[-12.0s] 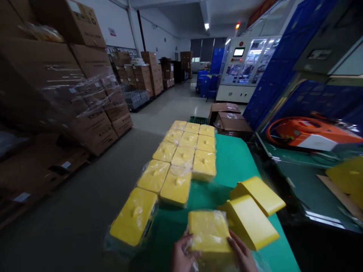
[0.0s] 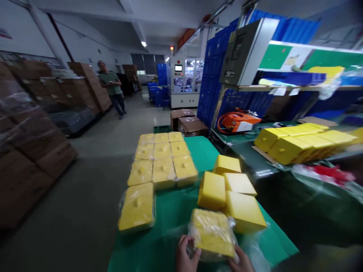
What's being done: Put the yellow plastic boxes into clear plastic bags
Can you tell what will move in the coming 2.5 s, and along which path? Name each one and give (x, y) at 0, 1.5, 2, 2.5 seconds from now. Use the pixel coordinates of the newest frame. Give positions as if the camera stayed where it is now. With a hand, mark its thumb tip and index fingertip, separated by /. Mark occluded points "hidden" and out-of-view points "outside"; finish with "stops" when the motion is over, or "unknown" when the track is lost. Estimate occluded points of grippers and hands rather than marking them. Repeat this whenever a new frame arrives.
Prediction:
yellow plastic box: (137, 206) (137, 206) (135, 207) (150, 245)
bunch of clear plastic bags: (254, 257) hidden hidden (227, 226)
left hand: (196, 249)/(193, 242) (157, 212)/(145, 209) (143, 222)/(140, 231) (153, 220)/(154, 229)

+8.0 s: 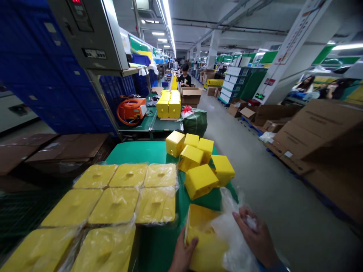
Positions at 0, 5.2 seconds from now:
yellow plastic box: (156, 205) (159, 216)

